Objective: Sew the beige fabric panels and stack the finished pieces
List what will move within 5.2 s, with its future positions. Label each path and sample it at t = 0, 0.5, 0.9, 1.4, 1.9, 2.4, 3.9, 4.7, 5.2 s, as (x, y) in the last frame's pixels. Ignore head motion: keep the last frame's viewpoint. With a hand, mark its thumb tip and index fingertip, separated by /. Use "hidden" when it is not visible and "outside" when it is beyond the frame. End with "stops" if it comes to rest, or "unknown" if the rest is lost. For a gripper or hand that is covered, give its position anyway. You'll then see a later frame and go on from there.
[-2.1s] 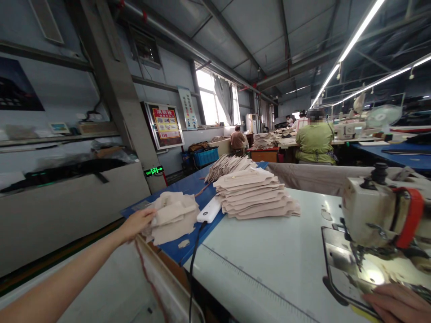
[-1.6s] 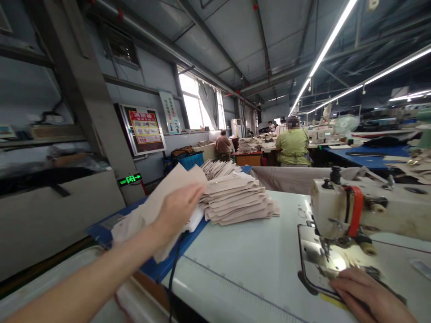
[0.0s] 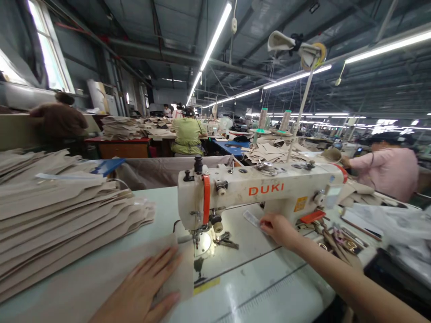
beige fabric panel: (111, 289) (113, 284) (95, 310) outside outside (83, 319) (96, 300) (91, 307) (107, 314)
small white label: hidden (252, 219) (253, 237) (180, 276) (182, 269) (184, 259) (190, 259) stops
left hand: (174, 295)/(182, 258) (174, 292)/(181, 258) (173, 286)/(182, 253) (160, 281)/(171, 277) (168, 274)/(175, 280) (178, 264)/(184, 270) (185, 261)/(191, 269) (184, 266)/(188, 275) (187, 277)/(184, 282)
right hand: (264, 225)/(261, 228) (265, 222)/(261, 226) (258, 238)/(256, 245) (190, 269)/(190, 276) (194, 299)/(183, 300) (195, 299)/(187, 307) (193, 300)/(184, 302) (194, 299)/(183, 303) (200, 305)/(185, 303)

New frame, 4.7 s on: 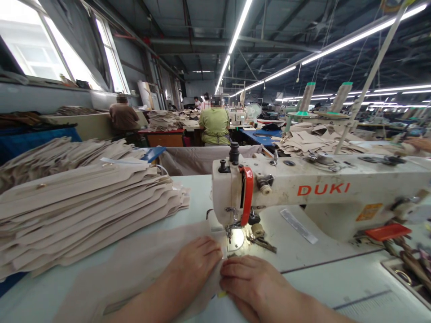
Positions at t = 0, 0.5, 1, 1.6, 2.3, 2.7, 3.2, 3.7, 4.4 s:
beige fabric panel: (141, 278) (154, 285) (157, 286) (142, 288) (144, 286) (151, 282) (155, 275) (153, 272) (156, 270)
left hand: (218, 256)/(222, 266) (221, 267)/(218, 271) (219, 269)/(216, 272) (218, 255)/(223, 264) (213, 261)/(225, 260) (221, 258)/(233, 255) (221, 250)/(232, 247) stops
right hand: (230, 296)/(219, 296) (236, 305)/(221, 298) (236, 288)/(229, 271) (239, 262)/(230, 263) (233, 263)/(230, 266) (237, 258)/(232, 260) (237, 254)/(236, 258) (236, 252)/(236, 257) (237, 253)/(235, 254)

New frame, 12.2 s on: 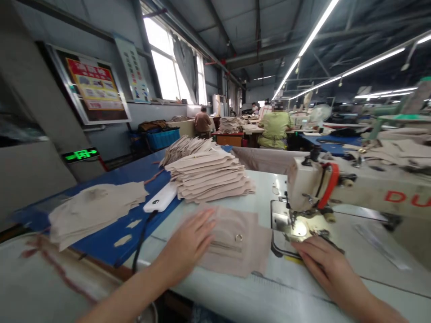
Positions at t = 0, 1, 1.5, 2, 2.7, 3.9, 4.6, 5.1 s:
beige fabric panel: (222, 240) (236, 222) (240, 227) (239, 228) (235, 228) (235, 225) (239, 222) (244, 216)
small white label: hidden (380, 238) (370, 247) (292, 229) (287, 237) (287, 234) hidden hidden
left hand: (211, 233)/(220, 221) (257, 233)/(260, 220) (269, 237)/(281, 221) (281, 226)/(285, 229) (278, 231)/(280, 242) (277, 233)/(284, 239) (282, 234)/(289, 232) (287, 228)/(295, 226)
right hand: (303, 252)/(292, 250) (383, 241)/(384, 244) (377, 247)/(374, 253) (296, 227)/(295, 233) (291, 277)/(283, 259) (293, 263)/(283, 251) (296, 238)/(294, 239) (301, 231)/(299, 235)

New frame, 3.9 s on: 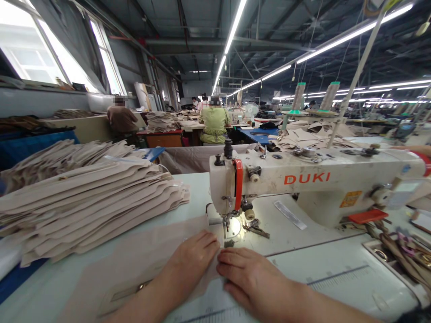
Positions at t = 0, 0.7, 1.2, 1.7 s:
beige fabric panel: (145, 275) (153, 267) (161, 253) (162, 252)
left hand: (211, 251)/(218, 256) (213, 253)/(223, 244) (220, 242)/(229, 234) (220, 241)/(229, 233)
right hand: (224, 289)/(215, 277) (228, 249)/(228, 251) (234, 238)/(233, 242) (232, 240)/(234, 244)

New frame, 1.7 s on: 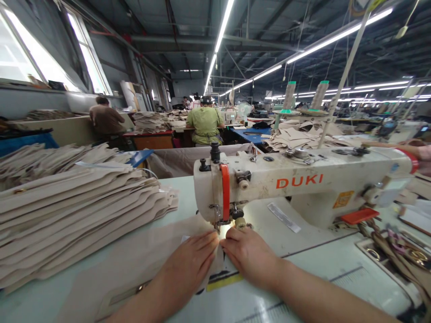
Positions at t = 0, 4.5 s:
beige fabric panel: (143, 271) outside
right hand: (224, 250)/(226, 254) (294, 225)/(289, 225)

